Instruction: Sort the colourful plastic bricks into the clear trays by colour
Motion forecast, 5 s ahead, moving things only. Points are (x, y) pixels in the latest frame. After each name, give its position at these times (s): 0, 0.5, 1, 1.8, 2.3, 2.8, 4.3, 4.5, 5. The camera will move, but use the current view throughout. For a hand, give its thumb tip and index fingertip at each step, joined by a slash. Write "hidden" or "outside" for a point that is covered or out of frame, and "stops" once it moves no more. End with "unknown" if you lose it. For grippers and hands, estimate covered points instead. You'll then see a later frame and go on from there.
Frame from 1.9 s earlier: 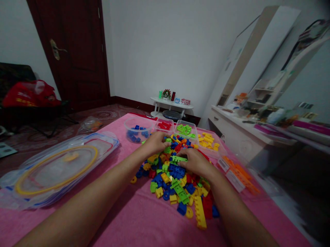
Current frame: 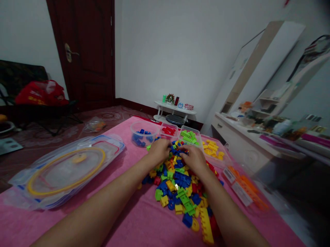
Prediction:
handful of blue bricks: hidden hidden (177, 156) (145, 135) hidden hidden hidden hidden hidden
handful of green bricks: hidden hidden hidden hidden hidden hidden (176, 154) (178, 158) (199, 142)
left hand: (169, 149)/(172, 148) (179, 144)/(178, 147) unknown
right hand: (181, 154)/(178, 149) (177, 177)/(175, 171) (178, 153)/(175, 146) (187, 146)/(183, 146) (190, 145)/(186, 145) (186, 182)/(180, 168) (177, 156)/(176, 149) (177, 162)/(173, 153) (196, 136)/(198, 137)

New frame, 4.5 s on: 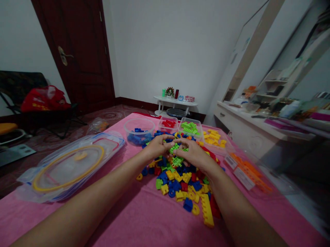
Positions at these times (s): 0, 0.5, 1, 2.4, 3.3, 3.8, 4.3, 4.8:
pile of mixed plastic bricks: (181, 176) (181, 176) (181, 176) (177, 168) (174, 170) (172, 167) (171, 161) (173, 165)
handful of green bricks: (176, 148) (198, 131) hidden hidden hidden hidden hidden hidden
left hand: (177, 143)/(176, 138) (178, 150)/(182, 148) (178, 154)/(182, 153) (177, 140)/(177, 135) (173, 143)/(175, 139) (164, 132)/(169, 131) (154, 118)/(157, 121) (162, 131)/(166, 130)
right hand: (174, 151)/(171, 144) (195, 126)/(197, 126) (197, 126)/(202, 124) unknown

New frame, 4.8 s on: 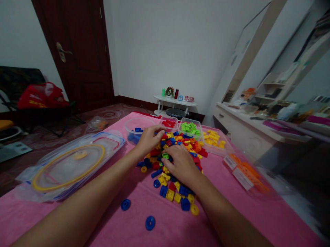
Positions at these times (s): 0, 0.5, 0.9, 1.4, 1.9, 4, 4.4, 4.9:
handful of red bricks: hidden (186, 149) (177, 150) (175, 149) (173, 148) (169, 122) stops
left hand: (164, 131)/(168, 130) (168, 147)/(170, 143) (165, 143)/(170, 142) (169, 151)/(176, 150) (167, 149)/(173, 148) (175, 151)/(177, 150) (176, 150)/(177, 150) (175, 143)/(178, 144)
right hand: (164, 158)/(163, 154) (182, 151)/(178, 143) (176, 153)/(173, 148) (181, 148)/(178, 144) (182, 146)/(180, 144) (172, 111)/(174, 113) (183, 131)/(183, 130) (193, 157)/(186, 155)

